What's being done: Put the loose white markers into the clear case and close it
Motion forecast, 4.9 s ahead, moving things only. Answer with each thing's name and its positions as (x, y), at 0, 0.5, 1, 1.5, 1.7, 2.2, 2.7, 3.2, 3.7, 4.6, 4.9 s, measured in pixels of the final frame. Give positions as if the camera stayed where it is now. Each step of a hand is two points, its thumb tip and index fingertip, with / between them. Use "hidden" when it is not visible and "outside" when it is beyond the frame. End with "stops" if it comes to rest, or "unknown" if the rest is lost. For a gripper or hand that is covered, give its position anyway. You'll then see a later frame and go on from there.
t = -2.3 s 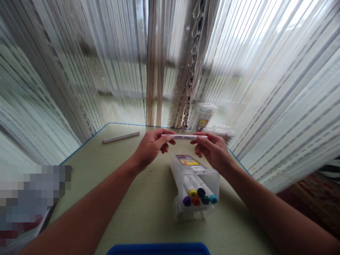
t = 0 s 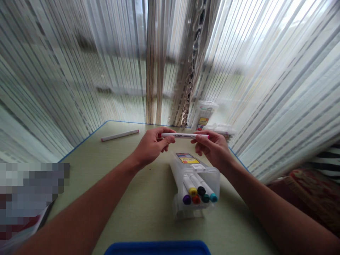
left hand: (177, 139)/(176, 136) (176, 139)/(176, 135) (176, 139)/(175, 136) (175, 140)/(175, 136) (176, 139)/(175, 136) (175, 139)/(175, 136) (176, 138)/(174, 135) (177, 138)/(174, 135) (173, 134)/(175, 135) (169, 131)/(173, 134) (169, 132)/(173, 134)

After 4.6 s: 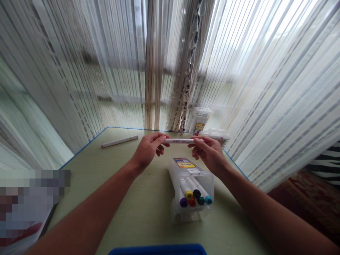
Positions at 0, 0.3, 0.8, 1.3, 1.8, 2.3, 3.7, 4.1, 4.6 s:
left hand: (167, 137)/(171, 140) (167, 138)/(170, 139) (168, 141)/(170, 140) (166, 140)/(170, 138) (174, 141)/(173, 141) (169, 137)/(171, 137) (169, 139)/(170, 136) (175, 142)/(171, 140) (174, 141)/(172, 140)

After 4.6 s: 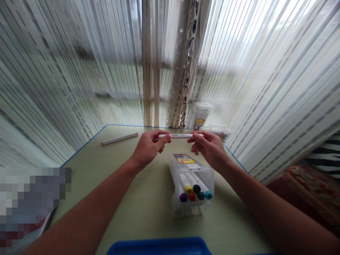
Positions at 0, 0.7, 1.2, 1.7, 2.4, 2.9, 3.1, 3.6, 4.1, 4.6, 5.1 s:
left hand: (174, 137)/(171, 136) (165, 130)/(169, 132) (166, 130)/(169, 132) (171, 134)/(169, 136) (174, 138)/(170, 137) (170, 135)/(170, 134) (168, 134)/(169, 133) (166, 133)/(169, 132) stops
right hand: (193, 135)/(191, 136) (199, 131)/(192, 132) (200, 129)/(193, 133) (195, 133)/(193, 135) (192, 136)/(192, 136) (193, 135)/(192, 136) (194, 134)/(192, 135) (196, 133)/(192, 133) stops

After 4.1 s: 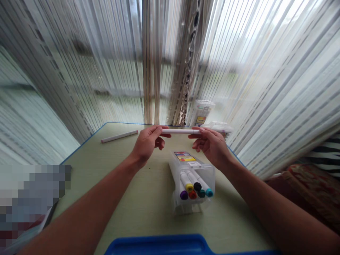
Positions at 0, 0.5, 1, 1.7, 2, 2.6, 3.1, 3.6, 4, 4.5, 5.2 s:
left hand: (163, 129)/(169, 130) (164, 127)/(168, 130) (165, 128)/(168, 130) (175, 136)/(171, 134) (175, 135)/(171, 135) (170, 131)/(170, 131) (167, 130)/(170, 130) (163, 128)/(170, 129) (164, 128)/(169, 129) (168, 127)/(170, 129) (175, 135)/(171, 134)
right hand: (199, 130)/(192, 129) (200, 130)/(193, 129) (198, 129)/(193, 130) (192, 134)/(192, 134) (193, 133)/(192, 133) (196, 130)/(192, 132) (198, 130)/(192, 130) (200, 130)/(193, 129) (200, 129)/(193, 129) (196, 130)/(194, 131) (194, 133)/(194, 134)

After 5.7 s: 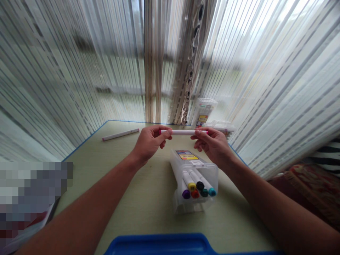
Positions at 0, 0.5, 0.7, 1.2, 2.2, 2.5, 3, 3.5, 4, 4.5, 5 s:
left hand: (174, 131)/(173, 132) (171, 130)/(172, 130) (170, 129)/(172, 129) (166, 128)/(171, 129) (167, 126)/(170, 128) (172, 129)/(171, 129) (176, 132)/(171, 133) (174, 131)/(172, 131) (170, 127)/(170, 130) (166, 126)/(170, 127) (163, 125)/(169, 126)
right hand: (196, 132)/(195, 131) (197, 130)/(195, 131) (198, 130)/(195, 130) (201, 129)/(196, 129) (199, 129)/(196, 128) (197, 131)/(195, 128) (194, 133)/(195, 132) (196, 131)/(195, 130) (199, 129)/(195, 129) stops

